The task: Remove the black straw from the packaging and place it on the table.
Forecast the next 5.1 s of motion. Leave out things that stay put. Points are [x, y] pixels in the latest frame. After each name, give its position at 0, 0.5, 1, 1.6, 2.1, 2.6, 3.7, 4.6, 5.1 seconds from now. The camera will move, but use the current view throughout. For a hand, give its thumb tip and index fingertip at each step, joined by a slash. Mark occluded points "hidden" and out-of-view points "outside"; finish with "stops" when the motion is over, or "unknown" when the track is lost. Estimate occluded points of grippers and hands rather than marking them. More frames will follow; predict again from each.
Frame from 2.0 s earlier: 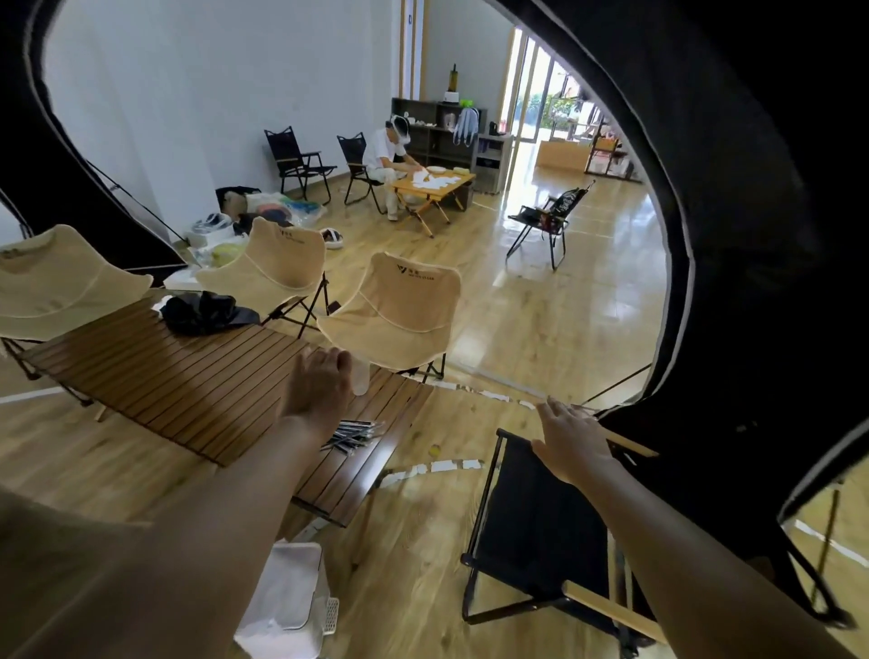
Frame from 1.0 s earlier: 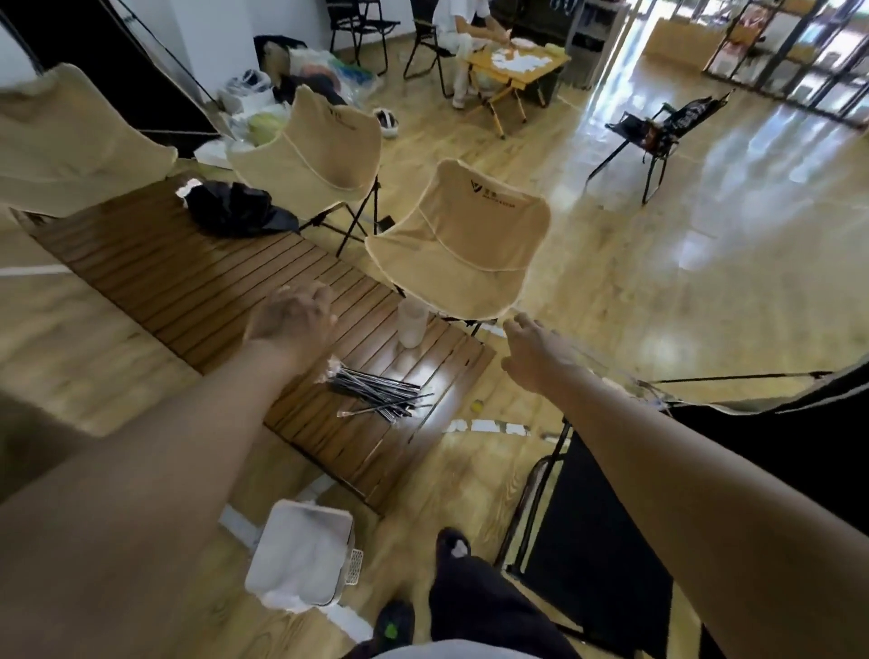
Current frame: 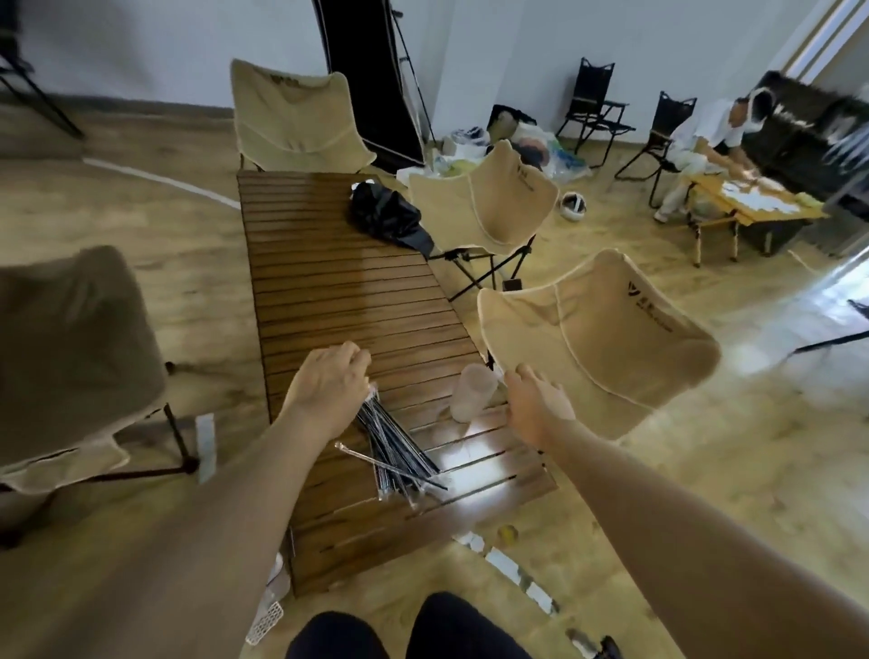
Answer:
bundle of wrapped black straws: [396, 448] [396, 448] [396, 448] [402, 448] [405, 448] [408, 451] [415, 454] [424, 460] [424, 460]
left hand: [370, 374]/[368, 357] [351, 433]/[351, 420] [376, 461]/[373, 452] [417, 472]/[400, 469] [400, 471]/[385, 461] [394, 457]/[384, 450] [415, 463]/[397, 453] [366, 474]/[353, 465] [376, 462]/[365, 464]
right hand: [510, 402]/[509, 378] [446, 460]/[445, 445] [445, 452]/[443, 444] [437, 482]/[436, 472] [436, 469]/[435, 468] [424, 468]/[431, 459] [446, 459]/[451, 458] [442, 449]/[444, 444] [464, 427]/[479, 420]

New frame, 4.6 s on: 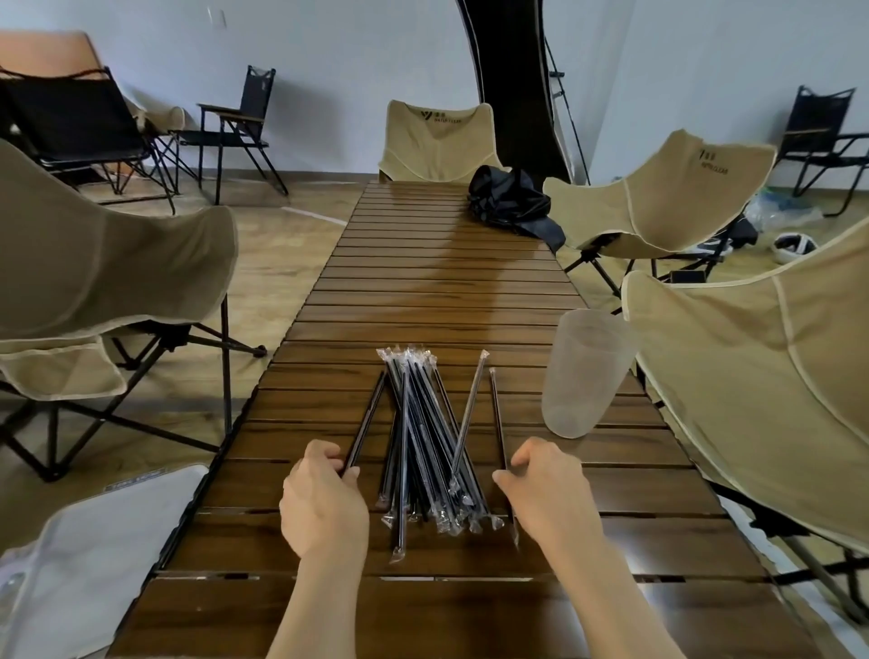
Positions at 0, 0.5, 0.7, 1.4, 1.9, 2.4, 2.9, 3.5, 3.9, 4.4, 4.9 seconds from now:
black straw: [363, 428] [370, 418] [376, 386] [401, 393] [378, 424] [374, 422] [366, 418] stops
black straw: [502, 448] [503, 452] [503, 452] [503, 452] [488, 430] [469, 427] [436, 398] [434, 436] [460, 442] [453, 451] [472, 445]
clear plastic straw wrapper: [502, 448] [503, 452] [503, 452] [503, 452] [488, 430] [469, 427] [436, 398] [434, 436] [460, 442] [453, 451] [476, 445]
left hand: [351, 469]/[334, 446] [371, 450]/[355, 451] [367, 429]/[360, 433] [369, 416]/[365, 407] [390, 452]/[363, 433] [462, 415]/[462, 407] [450, 407]/[448, 408] [480, 430]/[484, 430] [465, 439]/[468, 441] [453, 443]/[459, 463] [469, 437]/[474, 449]
right hand: [501, 461]/[511, 455] [560, 433]/[595, 424] [566, 427]/[630, 418] [553, 410]/[614, 387] [497, 456]/[507, 456] [489, 457]/[487, 463] [485, 437]/[484, 447] [501, 435]/[501, 446] [524, 440]/[516, 437] [509, 444]/[497, 445] [498, 443]/[487, 440]

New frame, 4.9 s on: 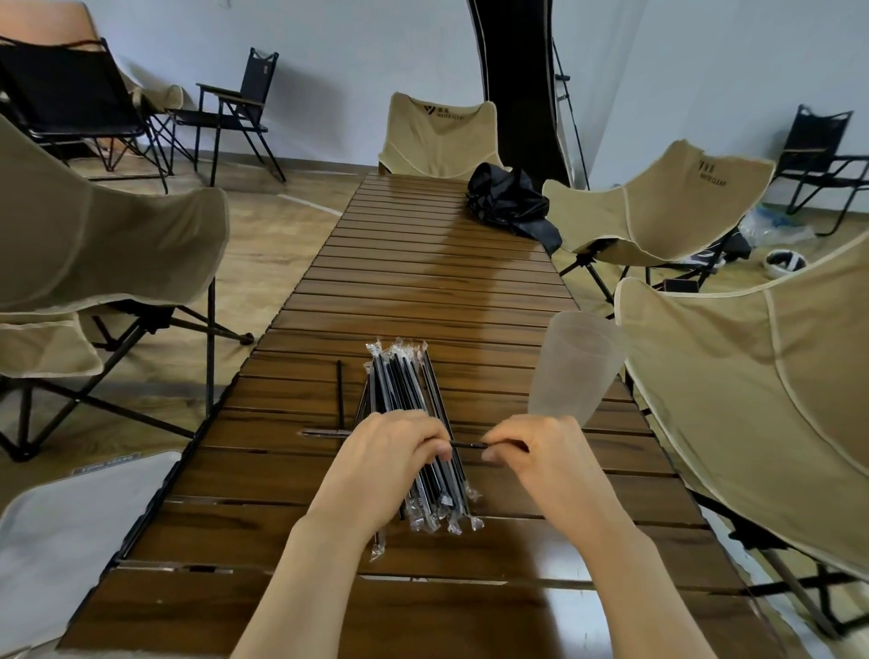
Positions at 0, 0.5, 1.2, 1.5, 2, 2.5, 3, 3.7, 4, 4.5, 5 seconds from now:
black straw: [455, 443] [452, 439] [446, 443] [441, 451] [437, 431] [451, 433] [455, 427] [443, 405] [446, 404] [468, 405] [455, 407]
clear plastic straw wrapper: [459, 443] [461, 439] [473, 443] [468, 448] [482, 430] [491, 431] [501, 423] [492, 411] [492, 409] [514, 415] [509, 410]
left hand: [453, 434]/[457, 448] [448, 431]/[452, 446] [435, 434]/[439, 431] [430, 430]/[432, 451] [400, 429]/[403, 438] [429, 427]/[431, 440] [425, 425]/[432, 422] [390, 418]/[391, 402] [395, 407]/[404, 399] [424, 396]/[432, 392] [407, 405]/[416, 394]
right hand: [482, 443]/[471, 439] [509, 438]/[499, 438] [524, 442]/[513, 442] [522, 441]/[511, 440] [540, 431]/[530, 433] [551, 430]/[538, 430] [567, 422]/[554, 418] [562, 432]/[550, 427] [573, 422]/[558, 425] [570, 425]/[557, 434] [571, 418]/[554, 417]

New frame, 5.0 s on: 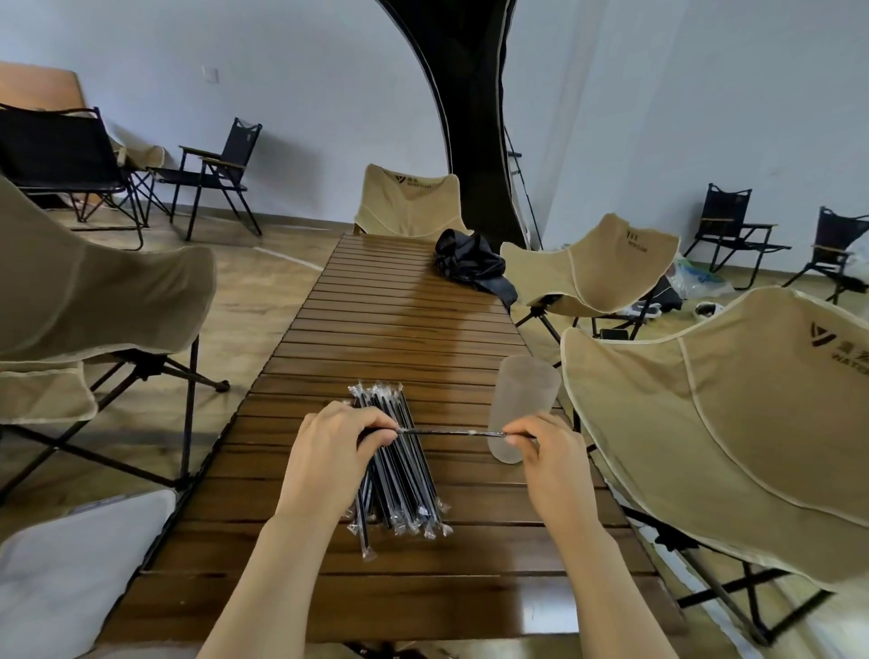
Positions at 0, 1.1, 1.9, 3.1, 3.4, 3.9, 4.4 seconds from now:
black straw: [428, 431] [389, 427] [329, 406] [330, 446] [330, 456] [328, 459] [321, 449]
clear plastic straw wrapper: [468, 432] [515, 426] [538, 424] [329, 433] [324, 434] [306, 433] [292, 435]
left hand: [392, 428]/[399, 420] [327, 434]/[335, 427] [262, 438]/[259, 429] [325, 479]/[320, 482] [308, 479]/[303, 484] [326, 480]/[329, 500] [315, 486]/[317, 496]
right hand: [515, 437]/[502, 436] [592, 446]/[584, 453] [626, 480]/[631, 485] [343, 500]/[343, 486] [334, 500]/[343, 482] [335, 494]/[344, 495] [345, 506]/[349, 505]

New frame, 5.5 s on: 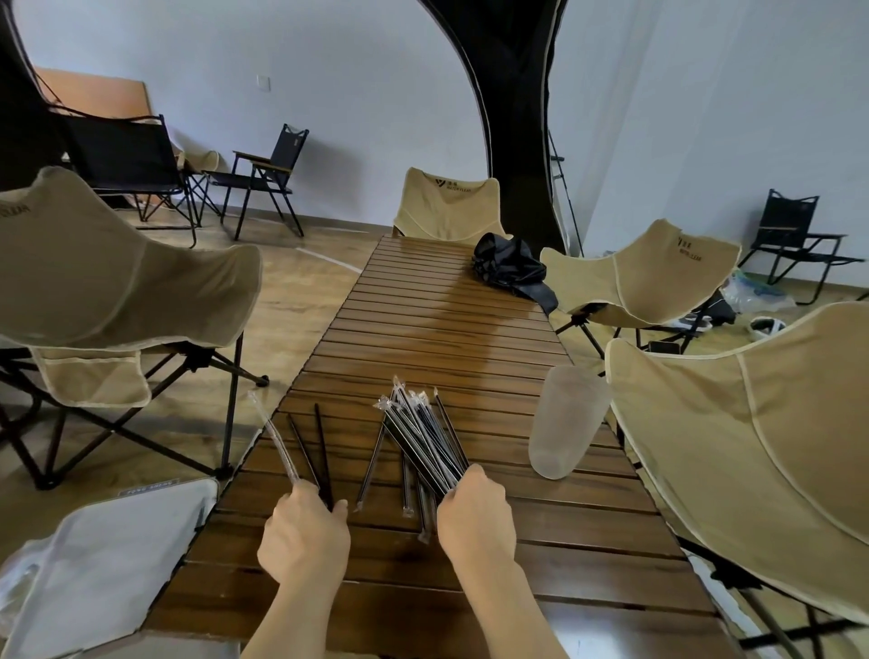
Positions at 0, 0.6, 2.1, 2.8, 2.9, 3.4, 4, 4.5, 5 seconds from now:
black straw: [371, 463] [371, 463] [144, 542] [276, 451] [292, 451] [327, 461] [350, 433] stops
black straw: [306, 458] [313, 464] [313, 464] [313, 464] [310, 460] [337, 462] [358, 433] stops
black straw: [323, 455] [323, 455] [323, 455] [324, 449] [327, 451] [339, 461] [364, 432] stops
clear plastic straw wrapper: [276, 439] [276, 437] [275, 436] [294, 438] stops
black straw: hidden hidden [285, 451] [285, 451] [285, 451] [340, 449] [348, 438] [433, 477] [457, 482]
clear plastic straw wrapper: hidden hidden [285, 451] [285, 451] [285, 451] [340, 449] [348, 438] [433, 477] [457, 482]
left hand: [339, 498]/[316, 493] [317, 488]/[303, 482] [134, 581]/[132, 579] [291, 468]/[270, 459] [310, 485]/[289, 476] [319, 483]/[303, 471] [370, 451]/[358, 454] [412, 462]/[416, 455] [412, 466]/[417, 477]
right hand: [451, 489]/[460, 474] [432, 490]/[437, 484] [244, 500]/[254, 478] [332, 470]/[345, 461] [331, 480]/[348, 468] [348, 482]/[355, 470] [410, 464]/[407, 467] [462, 465]/[458, 470] [472, 473]/[460, 474]

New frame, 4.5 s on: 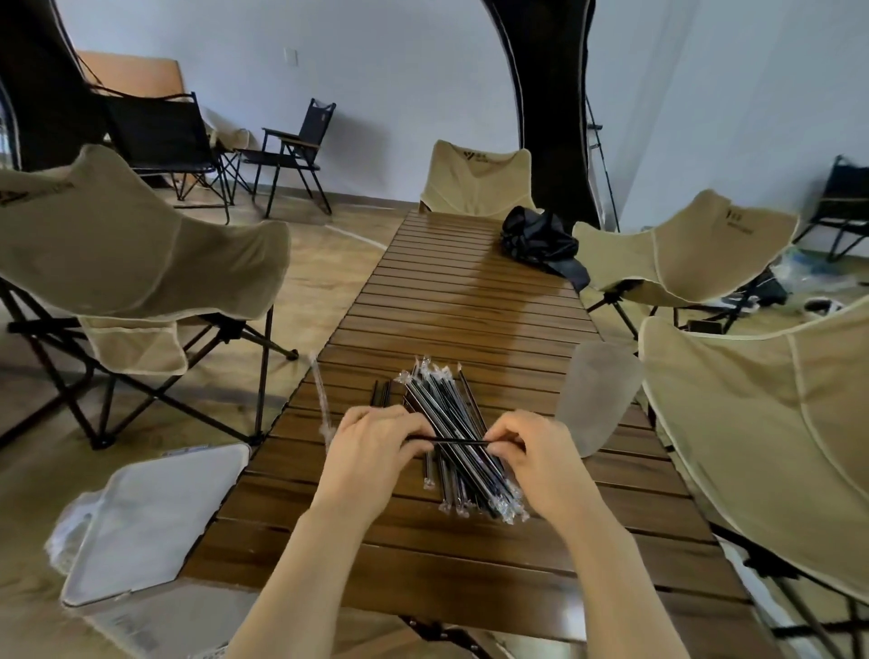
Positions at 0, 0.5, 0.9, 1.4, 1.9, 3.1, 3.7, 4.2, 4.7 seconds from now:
black straw: [451, 440] [476, 447] [470, 454] [451, 448] [456, 451] [445, 449] [483, 420] [439, 406] [362, 419]
clear plastic straw wrapper: [451, 440] [476, 447] [470, 454] [451, 448] [456, 451] [428, 449] [378, 412] [312, 401] [307, 428]
left hand: [435, 434]/[439, 427] [435, 437]/[439, 448] [444, 445]/[447, 452] [428, 445]/[433, 457] [444, 440]/[449, 444] [414, 447]/[419, 450] [318, 428]/[318, 426] [297, 453]/[289, 472] [339, 464]/[328, 455]
right hand: [486, 438]/[481, 443] [495, 447]/[484, 448] [474, 454]/[462, 450] [483, 450]/[495, 475] [468, 454]/[461, 457] [469, 451]/[454, 456] [550, 427]/[545, 442] [468, 427]/[468, 440] [370, 447]/[384, 455]

